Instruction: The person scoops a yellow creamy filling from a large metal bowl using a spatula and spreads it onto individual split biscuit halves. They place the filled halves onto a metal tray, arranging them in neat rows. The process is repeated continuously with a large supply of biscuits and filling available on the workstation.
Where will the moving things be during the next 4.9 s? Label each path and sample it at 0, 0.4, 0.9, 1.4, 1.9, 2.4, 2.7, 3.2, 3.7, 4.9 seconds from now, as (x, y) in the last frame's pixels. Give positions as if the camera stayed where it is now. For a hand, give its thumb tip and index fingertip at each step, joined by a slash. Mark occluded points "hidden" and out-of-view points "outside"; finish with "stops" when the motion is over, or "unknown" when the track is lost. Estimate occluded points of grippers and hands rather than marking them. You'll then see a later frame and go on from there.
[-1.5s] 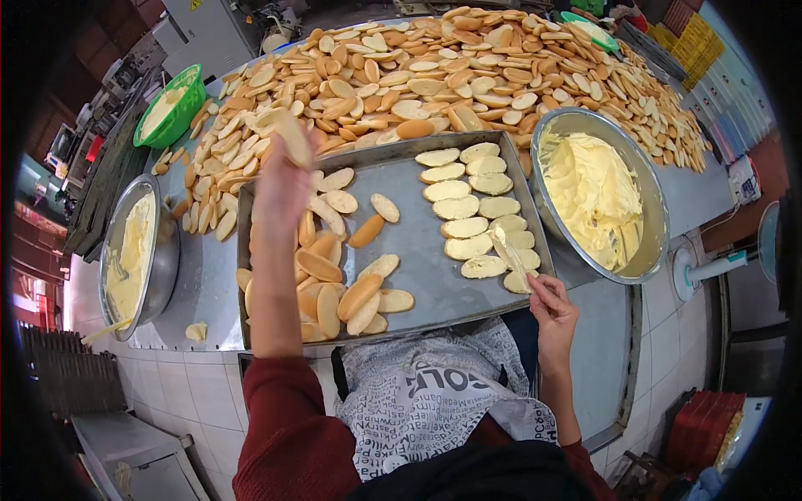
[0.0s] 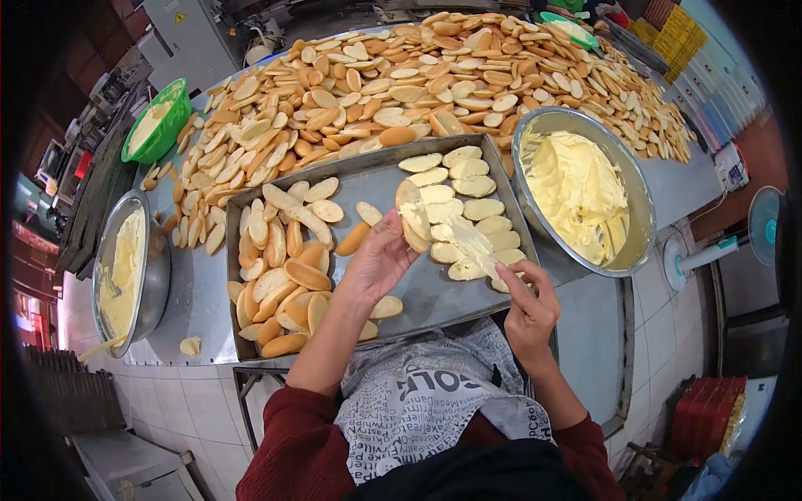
cream-coated spatula: (484, 259) (478, 275) (493, 243) (541, 271) (501, 290) (496, 287) (507, 279) (543, 282) (540, 281) (558, 277)
oval biscuit half: (412, 215) (421, 227) (436, 257) (440, 292) (452, 276) (457, 276) (452, 275) (456, 302) (471, 286) (468, 288)
left hand: (396, 214)/(409, 206) (413, 227)/(412, 210) (423, 253)/(430, 231) (439, 303)/(432, 275) (455, 298)/(453, 262) (455, 295)/(455, 257) (448, 292)/(445, 261) (441, 308)/(446, 287) (460, 307)/(457, 277) (420, 235)/(417, 229)
right hand: (516, 299)/(500, 266) (510, 311)/(493, 285) (515, 276)/(506, 247) (548, 303)/(551, 279) (534, 322)/(518, 299) (531, 313)/(510, 293) (541, 310)/(525, 283) (561, 312)/(558, 288) (557, 312)/(554, 289) (568, 303)/(569, 282)

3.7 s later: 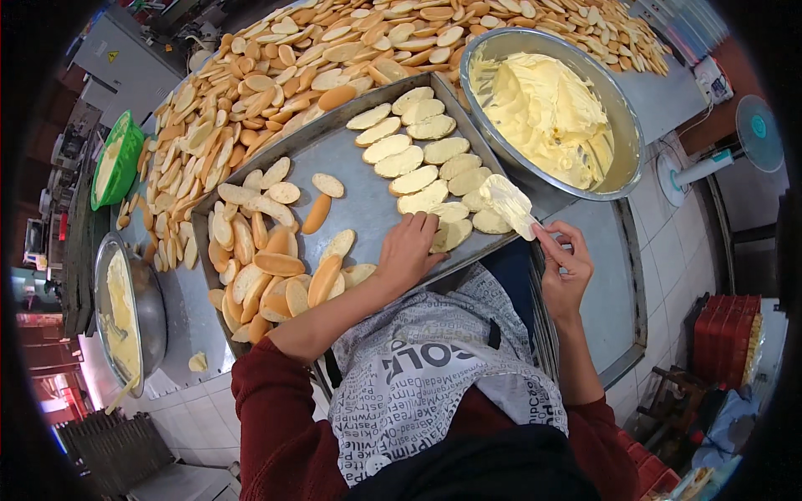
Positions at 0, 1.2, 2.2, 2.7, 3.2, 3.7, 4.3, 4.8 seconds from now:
cream-coated spatula: (521, 218) (542, 210) (510, 200) (566, 141) (551, 152) (544, 143) (448, 209) (452, 226)
oval biscuit half: hidden hidden (275, 129) (363, 178) (275, 183) (368, 179) (384, 182) (373, 184)
small pale biscuit half: (328, 184) (328, 184) (328, 184) (328, 184) (296, 169) stops
golden-crusted biscuit half: (316, 213) (316, 213) (316, 213) (316, 213) (302, 214) stops
left hand: (443, 259)/(433, 228) (379, 194)/(374, 189) (258, 132)/(252, 126) (347, 175)/(366, 163) (287, 181)/(287, 180) (355, 183)/(365, 171) (366, 187)/(386, 173) (360, 189)/(366, 168)
right hand: (548, 250)/(538, 225) (559, 238)/(555, 214) (533, 228)/(529, 207) (588, 153)/(574, 138) (572, 156)/(561, 151) (572, 165)/(561, 153) (504, 238)/(473, 211) (504, 251)/(471, 227)

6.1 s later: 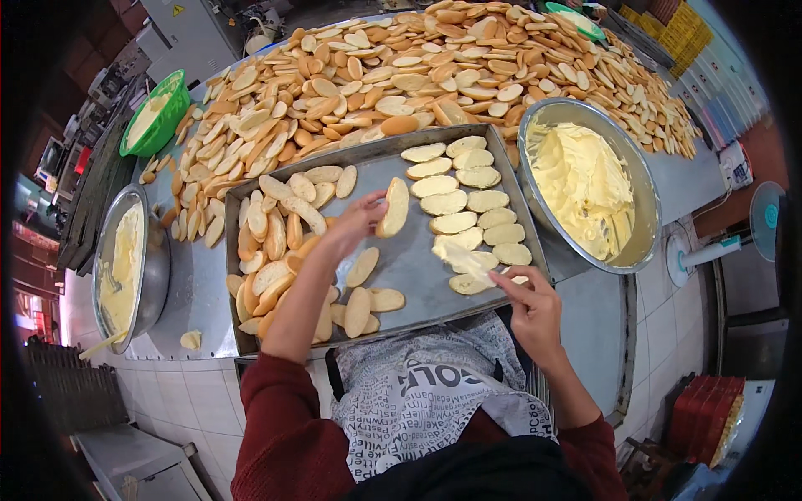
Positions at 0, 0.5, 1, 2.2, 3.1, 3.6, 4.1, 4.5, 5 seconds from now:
cream-coated spatula: (482, 268) (509, 265) (507, 266) (497, 267) (547, 228) (574, 224) (590, 222) (516, 215) (461, 244)
oval biscuit half: (393, 208) (382, 190) (371, 168) stops
oval biscuit half: hidden hidden hidden hidden (290, 222) (339, 235) (378, 228) (420, 222) (422, 220)
left hand: (388, 201)/(392, 196) (360, 182)/(341, 181) (358, 187)/(354, 167) (336, 237)/(340, 221) (295, 224)/(280, 202) (324, 221)/(349, 219) (361, 220)/(382, 211) (399, 214)/(424, 205) (397, 210)/(424, 201)
right hand: (519, 299)/(496, 272) (534, 292)/(524, 271) (530, 291)/(521, 269) (520, 290)/(512, 268) (569, 262)/(566, 240) (591, 226)/(583, 220) (610, 227)/(604, 224) (536, 249)/(530, 234) (494, 275)/(474, 248)

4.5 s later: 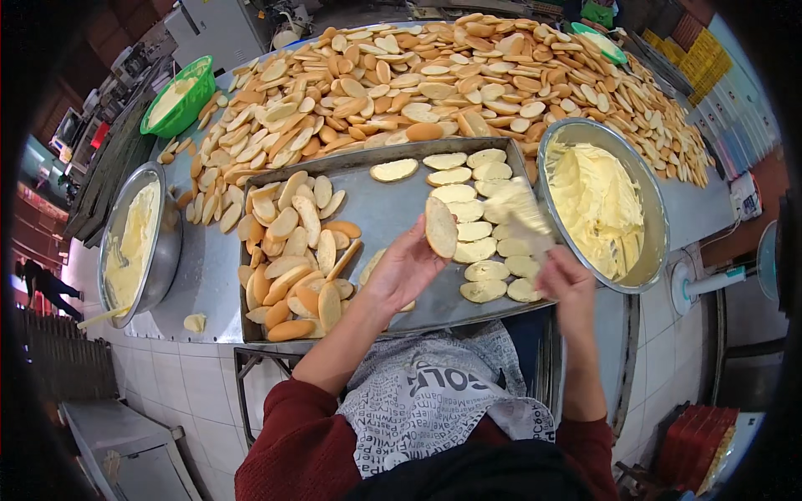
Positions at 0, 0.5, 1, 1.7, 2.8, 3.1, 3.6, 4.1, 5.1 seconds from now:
cream-coated spatula: (531, 228) (477, 251) (472, 270) (491, 212) (515, 218) (554, 250) (559, 256) (555, 254) (621, 237)
oval biscuit half: (440, 227) (443, 224) (422, 213) (434, 230) (400, 219) (442, 259) (480, 308) (486, 306) (487, 306)
oval biscuit half: (343, 259) (343, 259) (343, 259) (343, 259) (343, 259) (343, 259) (343, 259) (343, 259) (324, 217)
left hand: (420, 216)/(444, 210) (419, 212)/(446, 206) (408, 211)/(421, 200) (422, 229)/(433, 203) (384, 213)/(398, 205) (429, 256)/(426, 250) (475, 307)/(453, 289) (471, 316)/(449, 283) (318, 221)/(328, 212)
right hand: (549, 261)/(543, 247) (506, 284)/(490, 255) (521, 302)/(495, 273) (529, 252)/(509, 219) (540, 261)/(530, 227) (567, 285)/(567, 260) (570, 292)/(573, 267) (566, 289)/(569, 265) (630, 257)/(629, 240)

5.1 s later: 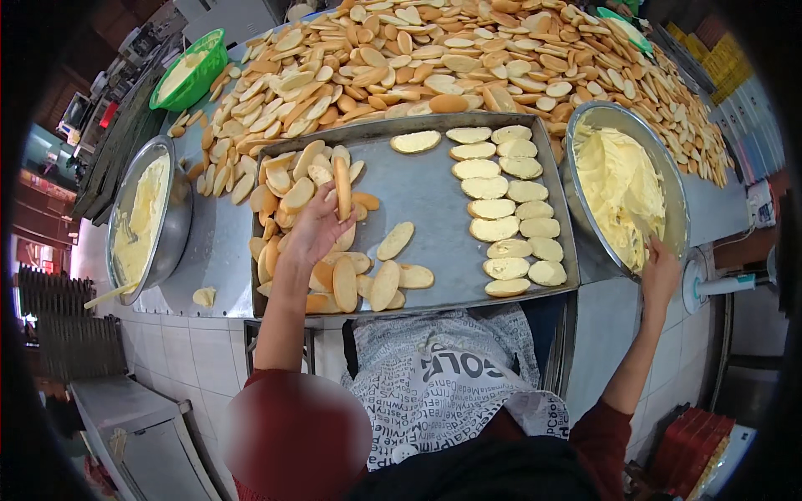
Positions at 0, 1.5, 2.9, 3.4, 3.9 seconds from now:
cream-coated spatula: (644, 229) (535, 226) (528, 210) (562, 209) (575, 229)
oval biscuit half: (342, 188) (513, 205) (493, 219) (435, 181) (418, 165)
left hand: (335, 191)/(346, 183) (489, 196)/(513, 197) (476, 210)/(486, 181) (425, 184)/(423, 167) (412, 179)/(397, 162)
right hand: (652, 251)/(652, 233) (544, 258)/(549, 234) (559, 248)/(543, 216) (578, 251)/(576, 221) (583, 265)/(586, 240)

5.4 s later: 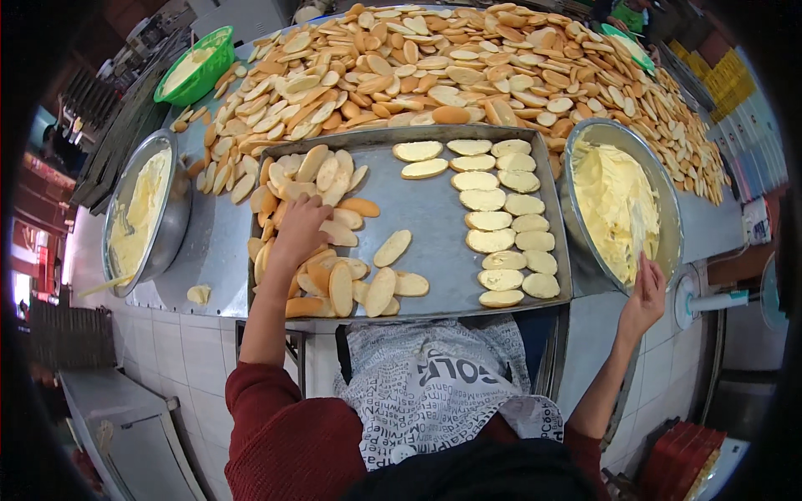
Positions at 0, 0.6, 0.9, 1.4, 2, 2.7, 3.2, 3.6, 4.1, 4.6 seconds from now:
cream-coated spatula: (640, 242) (600, 250) (621, 240) (623, 226) (508, 234) (516, 258) (527, 200) (562, 243) (560, 243) (567, 240)
oval biscuit half: hidden (366, 187) (382, 186) (444, 193) (486, 210) (465, 197) (462, 214) (421, 199) (428, 181) (428, 181)
left hand: (325, 237)/(328, 219) (348, 181)/(377, 175) (364, 185)/(384, 177) (422, 189)/(442, 187) (466, 201)/(487, 202) (456, 202)/(457, 179) (448, 214)/(455, 194) (415, 206)/(405, 192) (423, 196)/(407, 173) (340, 220)/(334, 206)
right hand: (642, 274)/(648, 253) (614, 255)/(605, 244) (635, 255)/(627, 246) (632, 257)/(628, 241) (531, 267)/(522, 241) (548, 292)/(536, 266) (549, 243)/(542, 210) (570, 275)/(573, 253) (569, 281)/(572, 256) (573, 273)/(578, 252)

